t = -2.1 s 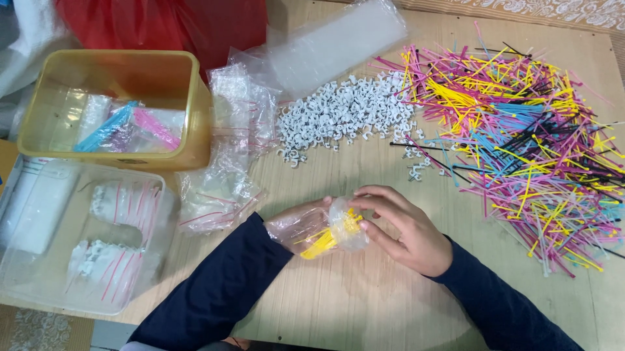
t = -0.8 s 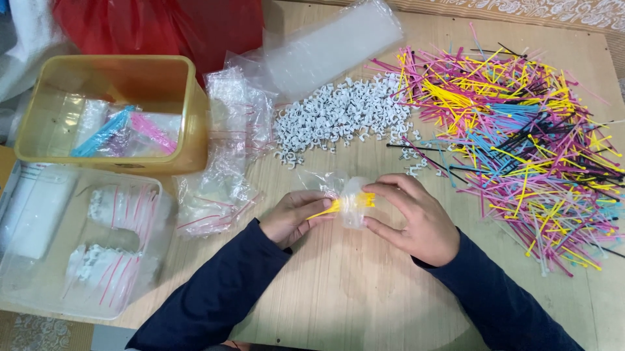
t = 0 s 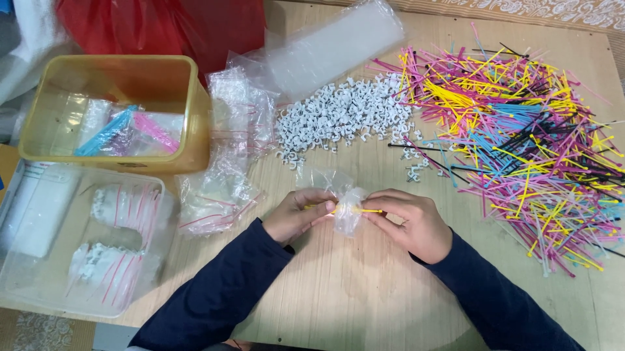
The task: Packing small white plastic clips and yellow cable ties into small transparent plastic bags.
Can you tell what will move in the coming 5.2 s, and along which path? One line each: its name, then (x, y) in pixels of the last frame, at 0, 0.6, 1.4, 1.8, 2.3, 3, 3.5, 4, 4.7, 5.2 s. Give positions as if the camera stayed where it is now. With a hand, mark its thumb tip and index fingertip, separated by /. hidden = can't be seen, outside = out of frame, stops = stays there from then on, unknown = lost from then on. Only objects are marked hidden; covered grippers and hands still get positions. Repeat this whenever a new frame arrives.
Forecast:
clear plastic bag with yellow cable ties: (341, 205) (342, 212) (347, 182) (351, 191) (354, 198) (357, 201) (359, 204) (358, 206) (356, 236) (344, 259)
left hand: (336, 205)/(340, 195) (347, 222)/(345, 221) (329, 193)/(330, 180) (340, 202)/(338, 187) (342, 209)/(343, 194) (343, 211)/(350, 204) (344, 213)/(351, 209) (347, 219)/(352, 214) (322, 202)/(350, 196) (352, 251)/(345, 254)
right hand: (367, 209)/(362, 211) (366, 220)/(357, 211) (409, 168)/(400, 166) (374, 204)/(380, 168) (378, 216)/(370, 170) (369, 196)/(386, 191) (373, 199)/(383, 190) (376, 201)/(383, 195) (377, 212)/(378, 203) (354, 238)/(359, 226)

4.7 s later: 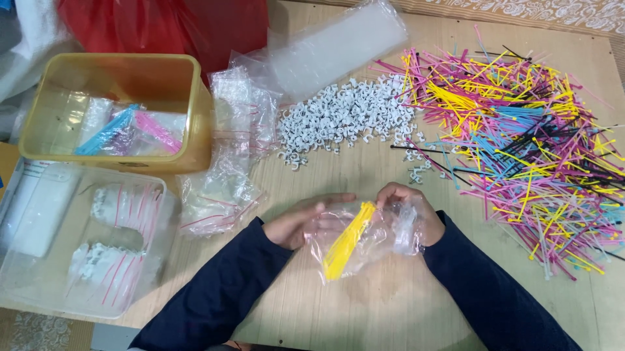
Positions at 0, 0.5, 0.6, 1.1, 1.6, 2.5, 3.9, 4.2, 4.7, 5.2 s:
clear plastic bag with yellow cable ties: (357, 237) (346, 260) (345, 262) (352, 235) (349, 201) (353, 210) (331, 249) stops
left hand: (324, 203)/(351, 197) (354, 252)/(347, 256) (356, 253)/(341, 256) (344, 228)/(341, 225) (329, 201)/(326, 204) (318, 217)/(315, 185) (324, 294)/(318, 247) stops
right hand: (379, 214)/(379, 204) (355, 239)/(361, 227) (355, 239)/(362, 229) (403, 208)/(390, 198) (427, 195)/(444, 177) (420, 193)/(415, 181) (334, 297)/(318, 249) (336, 264)/(327, 224) (358, 244)/(362, 198) (337, 247)/(327, 209)

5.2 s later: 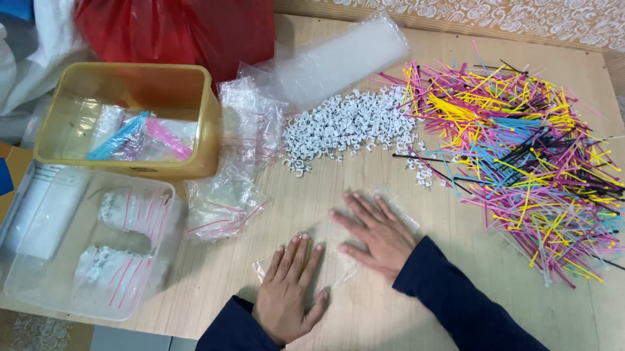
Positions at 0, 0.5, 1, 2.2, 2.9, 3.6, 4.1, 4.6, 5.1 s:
clear plastic bag with yellow cable ties: (334, 245) (332, 256) (336, 245) (347, 253) (350, 246) (353, 233) (362, 240) (365, 244) (359, 231)
left hand: (328, 291)/(321, 245) (318, 245)/(319, 218) (344, 209)/(342, 206) (334, 193)/(339, 185) (334, 190)/(330, 174) (337, 191)/(333, 182) (333, 198)/(338, 199) (326, 202)/(339, 204) (335, 200)/(335, 174)
right hand: (339, 248)/(330, 211) (348, 245)/(342, 202) (366, 223)/(379, 184) (378, 210)/(373, 198) (373, 209)/(378, 176) (378, 203)/(377, 188) (388, 197)/(386, 195) (390, 204)/(383, 208) (379, 203)/(380, 181)

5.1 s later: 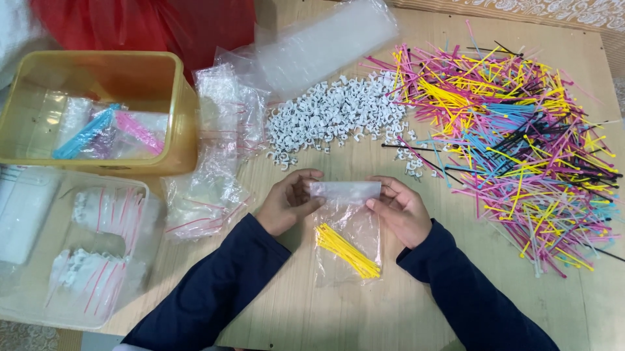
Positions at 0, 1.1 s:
left hand: (321, 203)/(321, 175) (323, 213)/(325, 198)
right hand: (368, 205)/(368, 182) (368, 213)/(366, 196)

